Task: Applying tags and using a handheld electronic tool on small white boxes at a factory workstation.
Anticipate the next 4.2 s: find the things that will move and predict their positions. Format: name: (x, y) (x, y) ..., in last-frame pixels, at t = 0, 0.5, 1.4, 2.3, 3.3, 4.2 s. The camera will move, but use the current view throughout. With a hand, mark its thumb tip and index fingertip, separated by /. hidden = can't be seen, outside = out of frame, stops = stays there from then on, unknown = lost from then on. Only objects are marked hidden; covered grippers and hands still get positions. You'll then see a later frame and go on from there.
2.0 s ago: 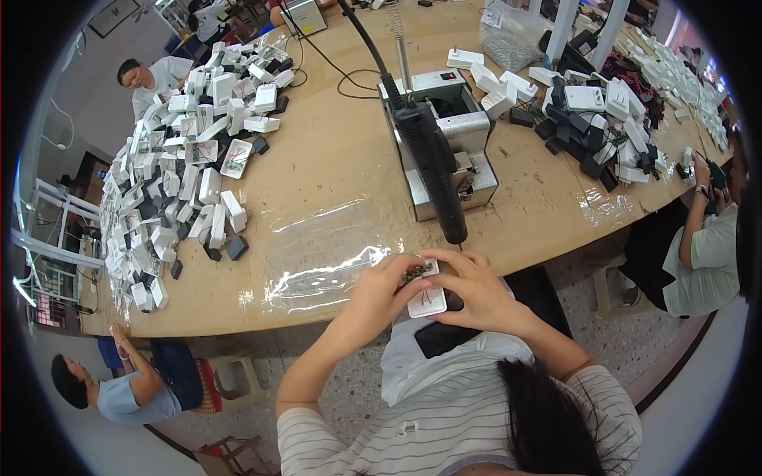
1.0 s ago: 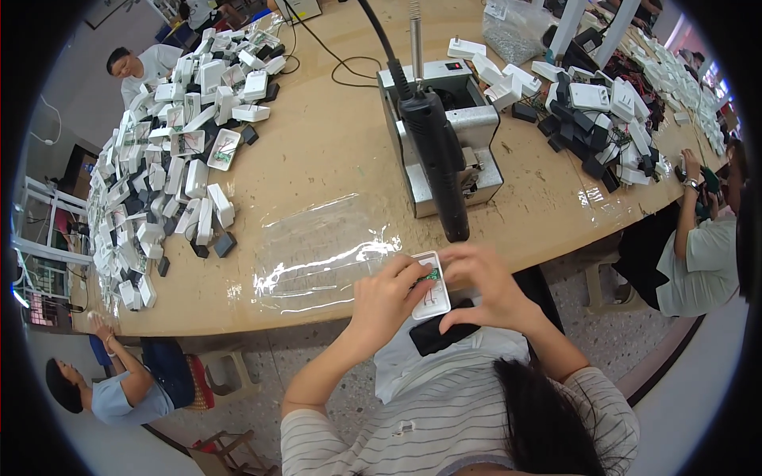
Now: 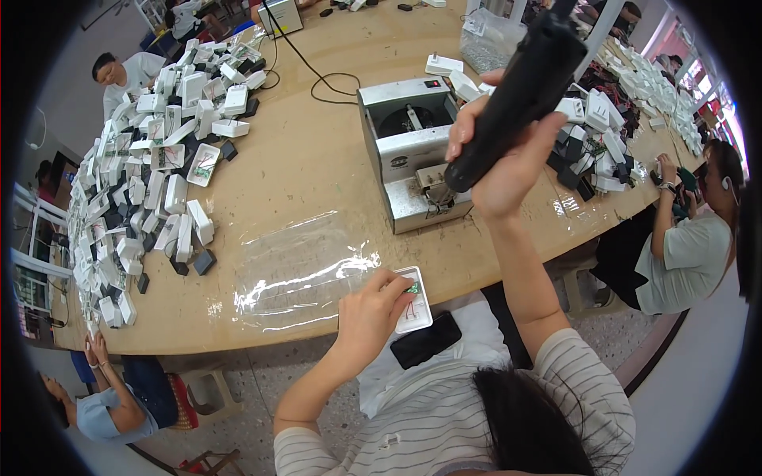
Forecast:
black electric screwdriver: (518, 101) (496, 114) (480, 221) (439, 239) (435, 173) (435, 173)
white plastic box with circuit board: hidden hidden hidden hidden (526, 107) (408, 306)
left hand: (412, 296)/(408, 288) (414, 294)/(409, 286) (417, 293)/(412, 284) (410, 296)/(406, 282) (430, 307)/(444, 267) (400, 345)/(380, 319)
right hand: (573, 120)/(476, 76) (543, 141)/(451, 98) (505, 276)/(424, 211) (472, 272)/(403, 228) (550, 125)/(559, 113) (410, 342)/(410, 285)

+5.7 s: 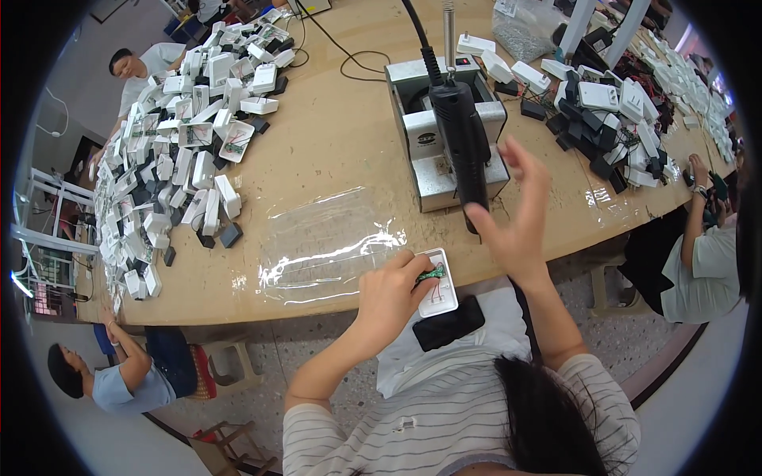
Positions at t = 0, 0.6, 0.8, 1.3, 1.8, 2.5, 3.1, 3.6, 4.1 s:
black electric screwdriver: (461, 149) (563, 104) (529, 95) (513, 97) (492, 85) (500, 208) (481, 218) (483, 215) (487, 204)
right hand: (459, 216)/(493, 168) (600, 136)/(533, 63) (593, 120)/(500, 56) (539, 143)/(495, 65) (479, 121)/(487, 75) (517, 274)/(468, 167) (499, 271)/(459, 181) (508, 267)/(466, 176) (519, 240)/(476, 164)

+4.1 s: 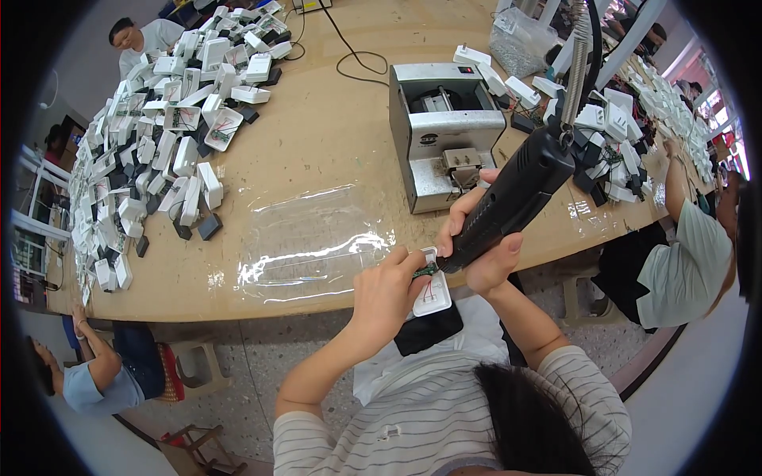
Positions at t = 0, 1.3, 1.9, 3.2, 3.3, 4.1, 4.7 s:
black electric screwdriver: (510, 200) (460, 232) (461, 179) (454, 161) stops
white plastic box with circuit board: hidden (428, 293) (216, 99) hidden hidden hidden hidden
white plastic box with circuit board: (589, 117) (589, 117) (589, 117) (592, 77) (597, 73) (430, 305) (430, 274)
right hand: (524, 240)/(477, 168) (433, 270)/(417, 210) (454, 198)/(455, 171) (613, 83)/(617, 84) (621, 82)/(623, 83) (442, 333)/(437, 287) (431, 312)/(435, 294)

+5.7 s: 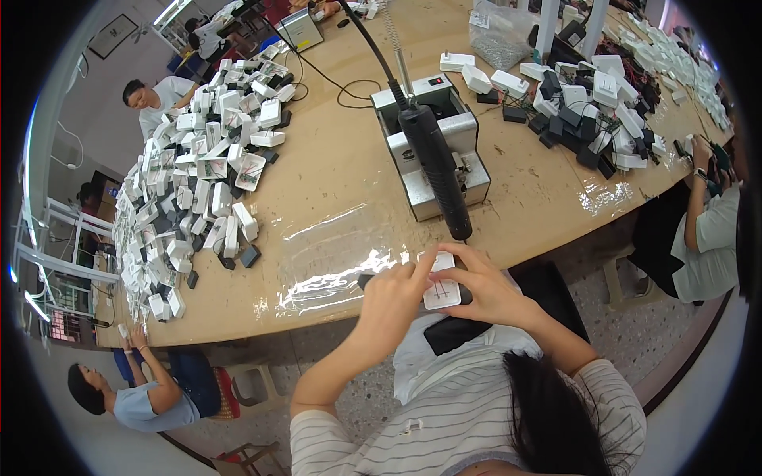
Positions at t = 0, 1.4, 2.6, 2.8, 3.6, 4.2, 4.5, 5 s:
black electric screwdriver: (435, 167) (435, 167) (484, 96) (473, 102) (472, 119) (474, 178) (474, 208) (479, 219)
white plastic box with circuit board: (441, 282) (443, 280) (454, 282) (453, 282) (455, 278) (455, 283) stops
left hand: (432, 287)/(431, 259) (444, 277)/(441, 266) stops
right hand: (445, 309)/(437, 278) (455, 286)/(467, 248) (535, 108)/(454, 94) (527, 112)/(446, 101) (499, 157)/(452, 112) unknown

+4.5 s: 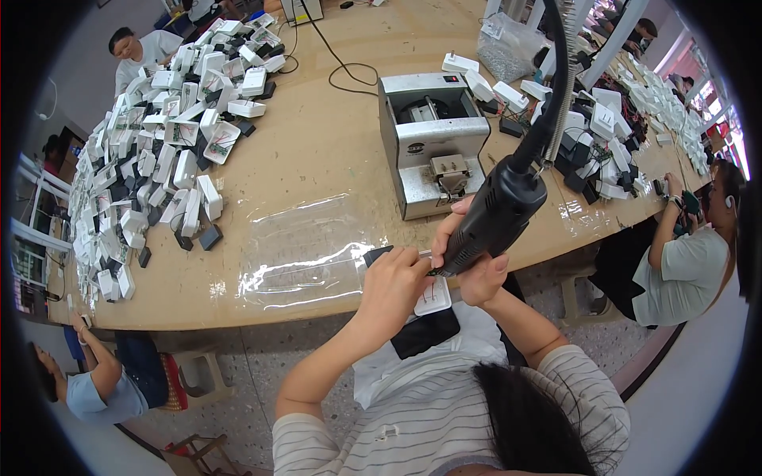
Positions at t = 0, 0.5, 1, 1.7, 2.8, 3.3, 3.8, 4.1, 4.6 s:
black electric screwdriver: (494, 218) (494, 229) (506, 201) (441, 168) stops
white plastic box with circuit board: (432, 288) (434, 292) (404, 304) hidden hidden hidden hidden hidden hidden
white plastic box with circuit board: hidden hidden hidden hidden hidden hidden (476, 297) (414, 299) (391, 277)
small black plastic case: hidden hidden hidden hidden hidden (533, 131) (566, 193) (486, 206) (387, 221)
left hand: (426, 283)/(428, 268) (428, 283)/(428, 271) (398, 300)/(401, 285) (363, 265)/(363, 242) (421, 316)/(426, 305) (431, 311)/(437, 304) (472, 310)/(459, 249) (431, 316)/(413, 269) (411, 293)/(383, 237)
right hand: (510, 260)/(450, 205) (498, 268)/(445, 216) (525, 225)/(466, 190) (537, 137)/(552, 120) (494, 125)/(508, 120) (534, 128)/(531, 137) (580, 172)/(542, 194) (474, 216)/(454, 222) (421, 289)/(410, 263)

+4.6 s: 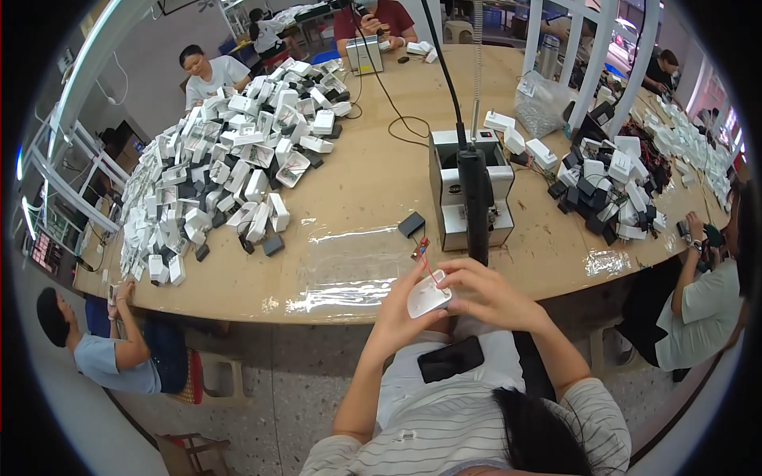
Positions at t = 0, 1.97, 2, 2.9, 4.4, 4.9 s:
black electric screwdriver: (474, 202) (474, 202) (474, 202) (474, 202) (531, 207) (538, 161)
white plastic box with circuit board: (427, 295) (454, 320) (456, 321) (451, 322) (459, 310) (462, 309)
left hand: (443, 314)/(425, 263) (434, 304)/(443, 287) (438, 304)/(445, 289) (441, 309)/(439, 293) (458, 309)/(455, 299) (459, 306)/(457, 298)
right hand: (452, 305)/(445, 282) (450, 347)/(456, 322) (451, 349)/(456, 322) (447, 353)/(443, 317) (489, 219)/(506, 194) (579, 187)/(518, 147)

